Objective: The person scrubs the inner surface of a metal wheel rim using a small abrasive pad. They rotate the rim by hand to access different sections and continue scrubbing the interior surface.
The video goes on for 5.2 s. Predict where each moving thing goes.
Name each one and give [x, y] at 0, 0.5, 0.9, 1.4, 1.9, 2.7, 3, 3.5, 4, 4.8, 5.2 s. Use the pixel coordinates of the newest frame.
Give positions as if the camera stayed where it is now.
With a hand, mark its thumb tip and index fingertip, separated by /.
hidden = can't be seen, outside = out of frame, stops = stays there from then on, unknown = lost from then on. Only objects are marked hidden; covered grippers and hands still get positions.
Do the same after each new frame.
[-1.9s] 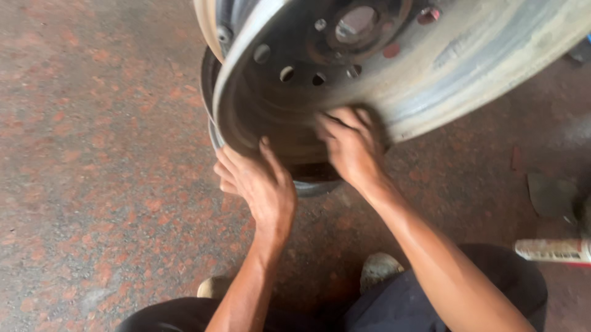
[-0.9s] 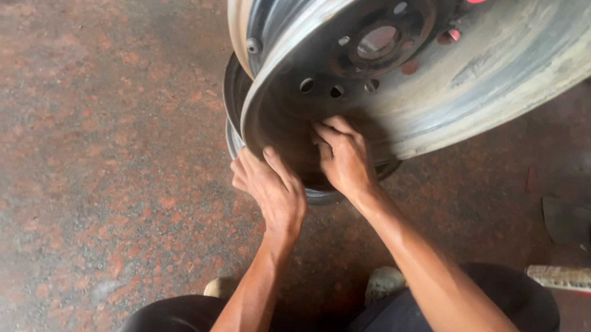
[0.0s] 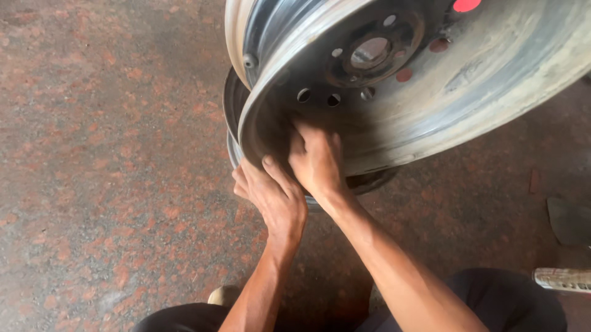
dusty grey steel wheel rim: [383, 74] [383, 72] [386, 73] [386, 67] [390, 74] [397, 76] [392, 77] [392, 72] [393, 75] [399, 70] [394, 70]
right hand: [299, 127]/[293, 119] [316, 130]/[304, 107] [309, 128]/[300, 107] [312, 135]/[302, 110] [316, 142]/[310, 120] [325, 149]/[319, 123] [326, 148]/[320, 124] [357, 145]/[344, 127] [407, 125]/[400, 109] [385, 121]/[384, 106] [382, 128]/[373, 106]

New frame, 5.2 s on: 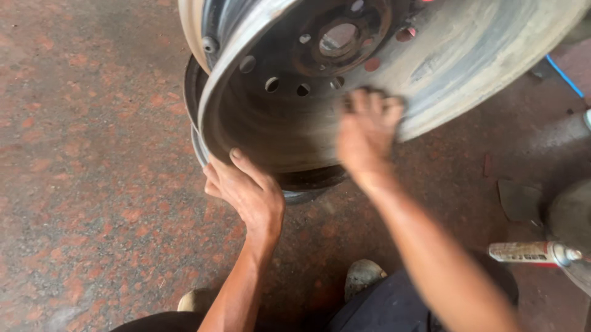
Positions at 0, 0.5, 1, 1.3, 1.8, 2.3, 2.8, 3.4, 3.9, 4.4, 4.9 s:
dusty grey steel wheel rim: [353, 63] [356, 67] [360, 62] [361, 67] [365, 69] [361, 65] [350, 64] [351, 62] [361, 66] [356, 70] [346, 69]
left hand: [233, 153]/[216, 141] [236, 152]/[220, 139] [262, 152]/[226, 155] [277, 159]/[217, 159] [335, 180]/[309, 145] [321, 179]/[298, 152] [251, 146]/[238, 145] [302, 169]/[308, 151] [337, 196]/[305, 154] [342, 195]/[309, 159] [337, 193]/[305, 162]
right hand: [345, 122]/[335, 100] [381, 123]/[374, 99] [386, 126]/[358, 109] [370, 145]/[343, 117] [366, 134]/[368, 103] [360, 126]/[338, 108] [294, 131]/[288, 109] [344, 131]/[335, 117] [359, 124]/[353, 100] [343, 135]/[325, 116] [379, 116]/[363, 96]

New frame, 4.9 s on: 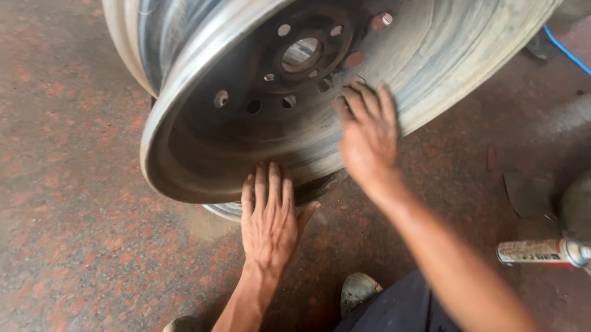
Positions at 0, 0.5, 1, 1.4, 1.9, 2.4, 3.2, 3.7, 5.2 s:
dusty grey steel wheel rim: [314, 72] [313, 61] [312, 57] [306, 65] [316, 66] [308, 59] [318, 53] [323, 42] [320, 46]
small folded reddish sandpaper pad: [353, 89] hidden hidden hidden hidden [276, 120] hidden hidden hidden
left hand: [316, 203]/[281, 172] [303, 209]/[307, 174] [288, 209]/[294, 184] [299, 204]/[265, 178] [304, 205]/[276, 166] [298, 209]/[273, 176] [300, 212]/[274, 176] [295, 211]/[271, 171] [292, 194]/[265, 163]
right hand: [356, 117]/[338, 97] [304, 145]/[284, 122] [346, 123]/[333, 101] [324, 135]/[313, 113] [259, 151]/[245, 137] [279, 135]/[273, 117] [256, 137]/[256, 127] [230, 126]/[222, 108] [255, 123]/[249, 106]

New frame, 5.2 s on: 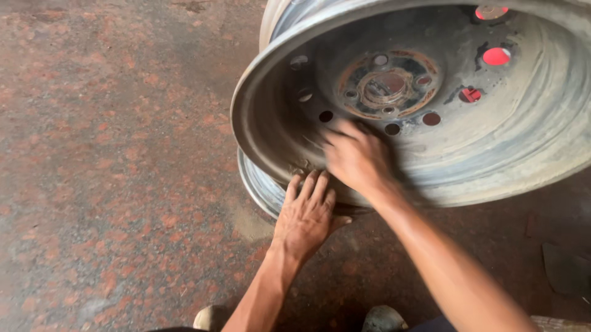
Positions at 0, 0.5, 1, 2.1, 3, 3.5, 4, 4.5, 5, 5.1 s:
dusty grey steel wheel rim: [406, 92] [414, 88] [408, 85] [409, 98] [413, 104] [417, 107] [399, 105] [384, 104] stops
small folded reddish sandpaper pad: hidden hidden hidden hidden [330, 157] [362, 172] [398, 188] [395, 197] [401, 196] [402, 197]
left hand: [351, 216]/[330, 183] [352, 217]/[332, 186] [353, 214]/[332, 185] [360, 216]/[333, 185] [350, 242]/[348, 195] [358, 242]/[344, 189] [359, 176]/[319, 129] [369, 170]/[340, 131] [380, 170]/[357, 137] [381, 166]/[353, 133]
right hand: [330, 146]/[327, 131] [332, 142]/[334, 134] [309, 128]/[305, 115] [360, 170]/[353, 156] [340, 172]/[337, 160] [351, 165]/[346, 153] [402, 197]/[398, 183] [400, 205]/[397, 189] [405, 204]/[404, 187] [406, 204]/[404, 188]

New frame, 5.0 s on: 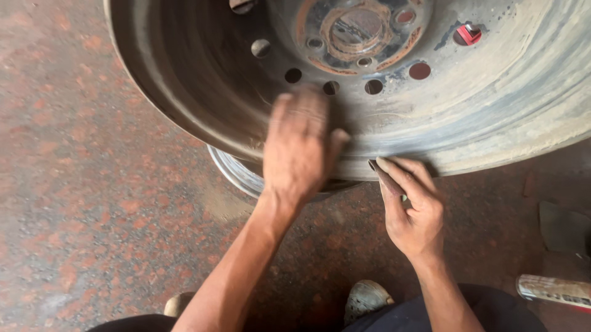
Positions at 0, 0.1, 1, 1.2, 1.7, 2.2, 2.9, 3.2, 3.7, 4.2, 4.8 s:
small folded reddish sandpaper pad: [378, 170] [379, 170] [416, 166] [415, 163] [405, 167] [396, 172] [398, 172] [393, 172] [395, 173] [403, 170] [395, 171]
left hand: [354, 140]/[327, 101] [355, 135]/[323, 96] [403, 136]/[362, 94] [347, 116]/[289, 89] [352, 134]/[307, 91] [325, 149]/[270, 118] [334, 150]/[271, 118] [360, 163]/[307, 128] [375, 139]/[319, 100] [372, 116]/[356, 115] [372, 155]/[350, 99]
right hand: [383, 178]/[381, 158] [384, 178]/[382, 159] [420, 172]/[419, 155] [418, 171]/[419, 154] [412, 173]/[412, 155] [401, 174]/[399, 159] [399, 175]/[395, 162] [394, 177]/[393, 160] [397, 180]/[396, 161] [408, 177]/[408, 158] [401, 180]/[400, 162]

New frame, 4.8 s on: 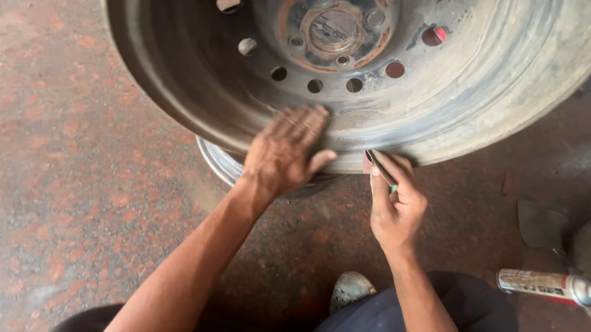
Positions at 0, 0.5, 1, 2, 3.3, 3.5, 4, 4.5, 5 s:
dusty grey steel wheel rim: [340, 57] [346, 57] [361, 51] [360, 58] [354, 51] [354, 49] [365, 50] [358, 57] [364, 61]
small folded reddish sandpaper pad: [371, 162] [327, 114] [280, 115] [283, 115] [258, 102] [303, 111] [278, 103] [342, 114] [311, 122]
left hand: [350, 148]/[329, 98] [308, 175]/[271, 120] [303, 177]/[285, 123] [281, 171]/[285, 130] [282, 173]/[278, 138] [281, 168]/[279, 129] [294, 176]/[282, 133] [307, 182]/[282, 130] [298, 169]/[289, 129]
right hand: [377, 171]/[375, 154] [333, 116]/[329, 100] [299, 124]/[288, 106] [292, 129]/[280, 111] [273, 116]/[266, 93] [304, 121]/[293, 104] [282, 115]/[276, 98] [344, 127]/[333, 118] [330, 140]/[323, 121]

